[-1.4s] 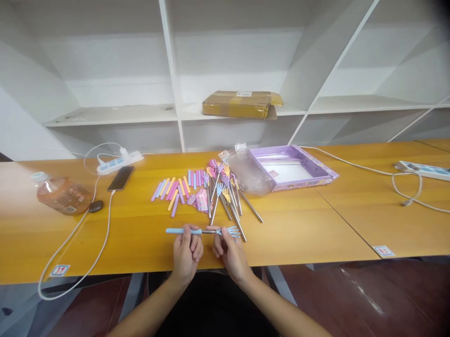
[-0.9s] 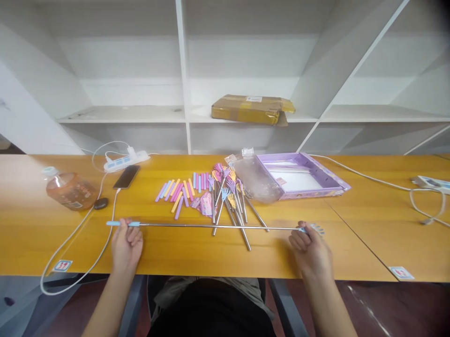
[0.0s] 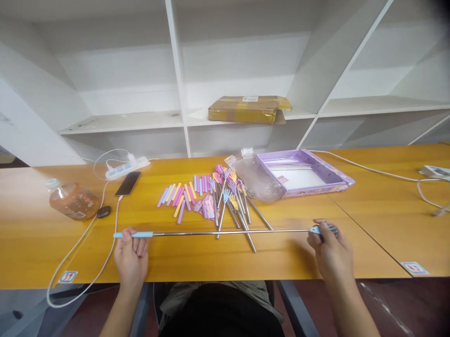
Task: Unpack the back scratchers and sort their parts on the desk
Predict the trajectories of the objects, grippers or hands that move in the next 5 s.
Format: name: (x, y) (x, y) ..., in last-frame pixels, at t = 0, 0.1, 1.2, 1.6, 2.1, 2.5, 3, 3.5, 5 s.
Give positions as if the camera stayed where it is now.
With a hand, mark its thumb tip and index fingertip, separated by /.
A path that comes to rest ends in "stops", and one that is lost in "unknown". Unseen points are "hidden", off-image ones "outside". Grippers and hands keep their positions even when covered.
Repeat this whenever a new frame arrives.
blue telescopic back scratcher: (226, 232) (222, 232) (209, 243) (209, 237) (232, 230) (233, 240) (224, 234) (210, 240) (212, 233)
left hand: (134, 227)/(139, 233) (148, 234)/(153, 239) (192, 235)/(194, 244) (178, 227)/(180, 233) (121, 222)/(121, 229) (125, 229)/(127, 234) (147, 230)/(149, 236) (187, 237)/(187, 241) (130, 236)/(130, 237)
right hand: (315, 219)/(314, 223) (301, 219)/(295, 220) (230, 241)/(225, 242) (240, 233)/(239, 237) (328, 229)/(332, 230) (327, 233)/(327, 234) (298, 225)/(294, 224) (237, 237)/(230, 232) (323, 225)/(322, 231)

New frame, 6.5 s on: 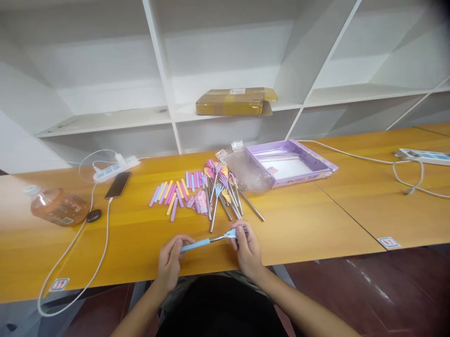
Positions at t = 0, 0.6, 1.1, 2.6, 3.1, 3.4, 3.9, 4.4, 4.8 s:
blue telescopic back scratcher: (210, 241) (199, 187) (184, 186) hidden (218, 193) (236, 184) (215, 218) stops
clear plastic sleeve: hidden hidden (237, 162) (176, 207) (178, 200) (149, 192) (147, 191) (151, 191) (159, 187)
left hand: (179, 238)/(190, 246) (193, 198)/(194, 205) (181, 196)/(186, 200) unknown
right hand: (240, 225)/(231, 229) (237, 174)/(237, 171) (246, 180)/(248, 175) (209, 204)/(212, 207) (213, 194)/(214, 196) (238, 180)/(233, 184) (213, 217)/(205, 224) (211, 210)/(214, 220) (210, 216)/(203, 213)

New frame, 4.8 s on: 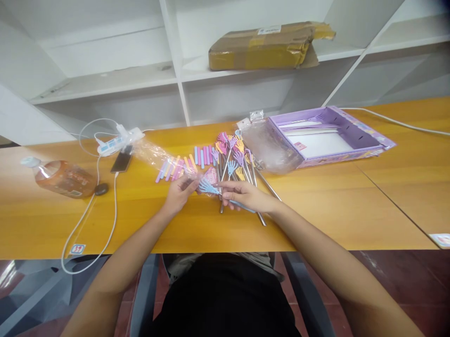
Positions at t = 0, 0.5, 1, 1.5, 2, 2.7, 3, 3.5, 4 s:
blue telescopic back scratcher: (225, 197) (219, 193) (210, 186) (206, 185) (195, 180) (191, 183) stops
clear plastic sleeve: (160, 161) (167, 163) (163, 168) (161, 168) (154, 167) (157, 170) (158, 169) (156, 172) (141, 178)
left hand: (198, 181)/(199, 185) (198, 181)/(198, 187) (206, 187)/(206, 194) (191, 176)/(194, 183) (183, 170)/(185, 176) (192, 175)/(190, 184) (192, 175)/(190, 184) (191, 174)/(204, 180) (196, 183)/(215, 181)
right hand: (220, 196)/(211, 192) (218, 194)/(210, 184) (219, 194)/(211, 185) (218, 196)/(212, 192) (223, 192)/(215, 195) (219, 198)/(220, 200) (219, 199)/(219, 200) (221, 189)/(220, 195) (221, 187)/(221, 193)

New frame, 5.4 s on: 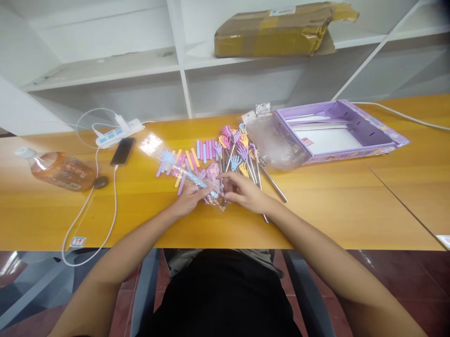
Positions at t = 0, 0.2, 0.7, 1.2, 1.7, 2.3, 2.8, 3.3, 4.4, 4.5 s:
blue telescopic back scratcher: (190, 175) (186, 172) (196, 173) (199, 175) (198, 175) (198, 177) (198, 178) (198, 177) (203, 177) (209, 184)
clear plastic sleeve: (184, 170) (182, 170) (192, 168) (194, 169) (192, 166) (189, 168) (190, 170) (191, 170) (199, 172) (208, 179)
left hand: (212, 188)/(217, 196) (207, 182)/(212, 187) (214, 192)/(214, 188) (212, 193)/(215, 191) (216, 192)/(214, 196) (220, 202)/(220, 195) (221, 202)/(219, 198) (225, 208)/(220, 201) (217, 205)/(217, 206) (215, 218)/(218, 214)
right hand: (221, 196)/(218, 182) (229, 181)/(222, 176) (222, 205)/(221, 204) (221, 196)/(225, 196) (219, 195)/(226, 198) (220, 194)/(228, 197) (218, 196)/(225, 190) (216, 202)/(226, 206) (222, 194)/(227, 206) (225, 188)/(222, 197)

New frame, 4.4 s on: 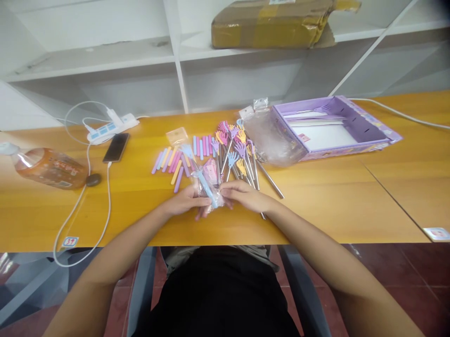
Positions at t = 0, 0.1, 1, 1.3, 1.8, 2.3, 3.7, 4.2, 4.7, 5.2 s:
blue telescopic back scratcher: (199, 174) (205, 181) (216, 203) (220, 212) (217, 235) (217, 243) stops
clear plastic sleeve: (195, 168) (205, 176) (217, 198) (220, 208) (216, 231) stops
pink label card: hidden hidden hidden hidden hidden hidden (225, 170) (229, 164) (221, 175) (218, 181)
left hand: (213, 203)/(214, 203) (212, 215)/(215, 211) (214, 237)/(215, 240) (218, 205)/(215, 208) (210, 189)/(207, 182) (217, 203)/(217, 193) (211, 189)/(208, 184) (202, 183)/(212, 177) stops
right hand: (219, 191)/(224, 203) (222, 185)/(219, 194) (218, 183)/(228, 193) (217, 193)/(224, 198) (220, 180)/(219, 187) (214, 184)/(206, 173) (226, 164)/(226, 163) (233, 164)/(231, 153) (228, 173)/(227, 168) (225, 178)/(218, 173)

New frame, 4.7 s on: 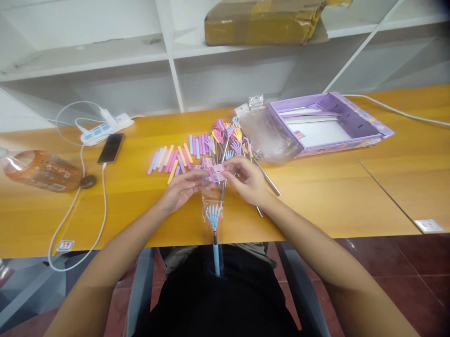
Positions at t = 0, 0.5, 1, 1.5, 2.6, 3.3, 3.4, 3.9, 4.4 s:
pink label card: (217, 174) (214, 180) (213, 181) (215, 187) (213, 189) (209, 193) (208, 193) (211, 194) (212, 192)
left hand: (197, 184)/(208, 175) (197, 183)/(208, 173) (195, 184)/(208, 174) (197, 184)/(209, 174) (204, 185)/(202, 176) (200, 180)/(196, 173) (200, 181)/(195, 174) (207, 192)/(205, 180) (212, 203)/(211, 192)
right hand: (224, 172)/(222, 167) (221, 177)/(214, 172) (219, 178)/(214, 174) (221, 179)/(214, 181) (220, 182)/(212, 183) (216, 192)/(206, 189) (215, 194)/(205, 190) (217, 186)/(211, 179) (217, 197)/(215, 197)

